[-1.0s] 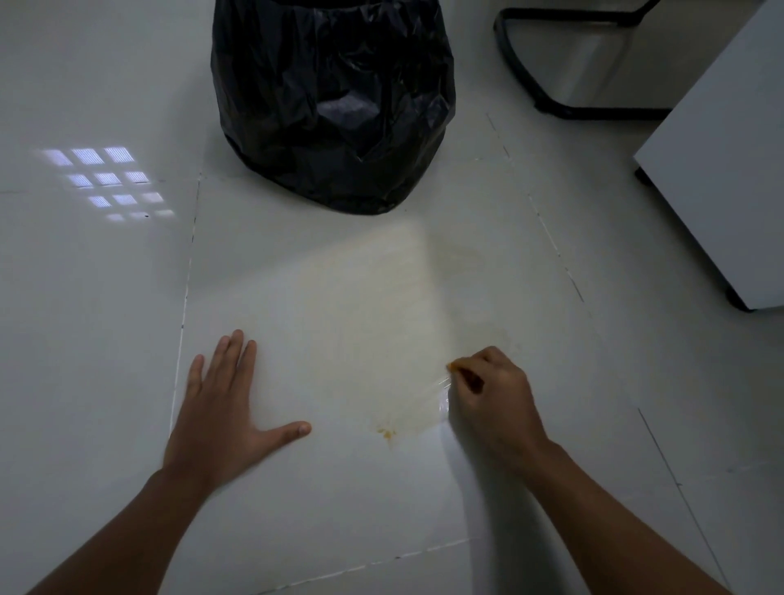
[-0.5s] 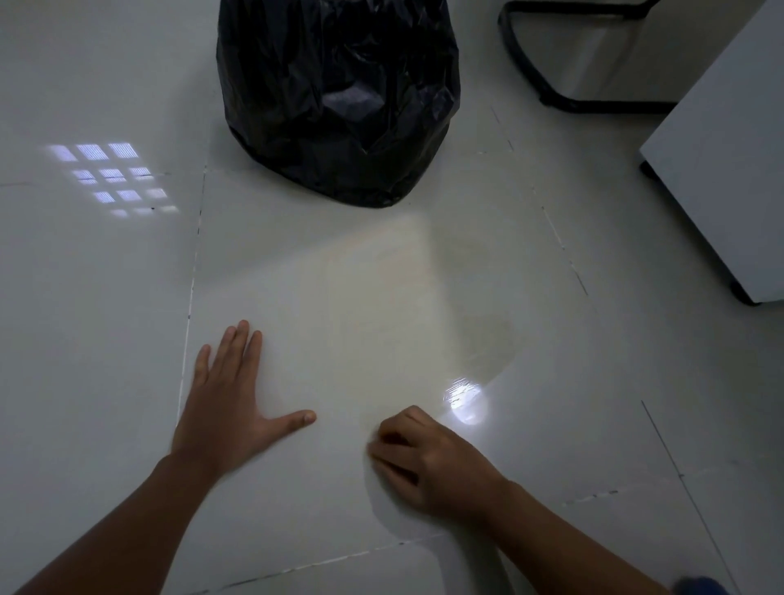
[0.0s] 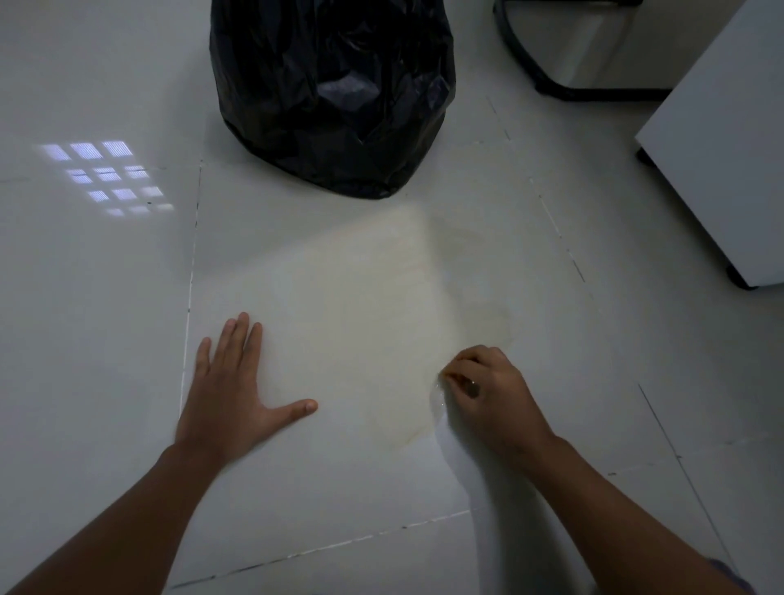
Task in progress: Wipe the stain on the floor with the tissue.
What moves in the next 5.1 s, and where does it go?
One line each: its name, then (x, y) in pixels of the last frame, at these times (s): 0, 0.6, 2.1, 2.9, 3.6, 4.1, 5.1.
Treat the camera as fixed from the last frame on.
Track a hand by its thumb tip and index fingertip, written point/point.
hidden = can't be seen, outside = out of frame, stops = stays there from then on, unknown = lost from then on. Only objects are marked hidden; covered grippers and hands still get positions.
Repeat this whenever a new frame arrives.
small stained tissue wad: (463, 383) (516, 379) (409, 343) (478, 233) (444, 282) (460, 314) (509, 303)
left hand: (312, 403)/(255, 329) (313, 401)/(257, 329) (305, 388)/(252, 328) (282, 324)/(246, 286) stops
right hand: (453, 380)/(449, 378) (509, 374)/(503, 370) (406, 347)/(398, 343) (474, 237)/(470, 230) (440, 285)/(436, 287) (457, 318)/(450, 309) (510, 310)/(506, 306)

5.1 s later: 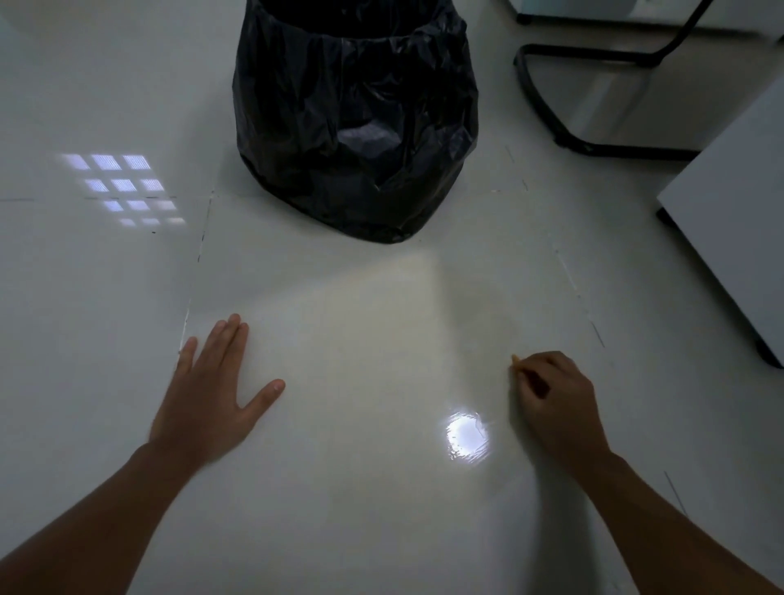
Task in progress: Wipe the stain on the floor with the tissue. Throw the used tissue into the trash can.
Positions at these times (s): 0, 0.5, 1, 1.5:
small stained tissue wad: (524, 369) (473, 351) (482, 338) (443, 118)
left hand: (277, 382)/(241, 330) (281, 380)/(242, 329) (268, 375)/(243, 318) (311, 146)/(295, 100)
right hand: (525, 377)/(521, 372) (472, 353)/(468, 357) (479, 350)/(470, 343) (437, 120)/(428, 116)

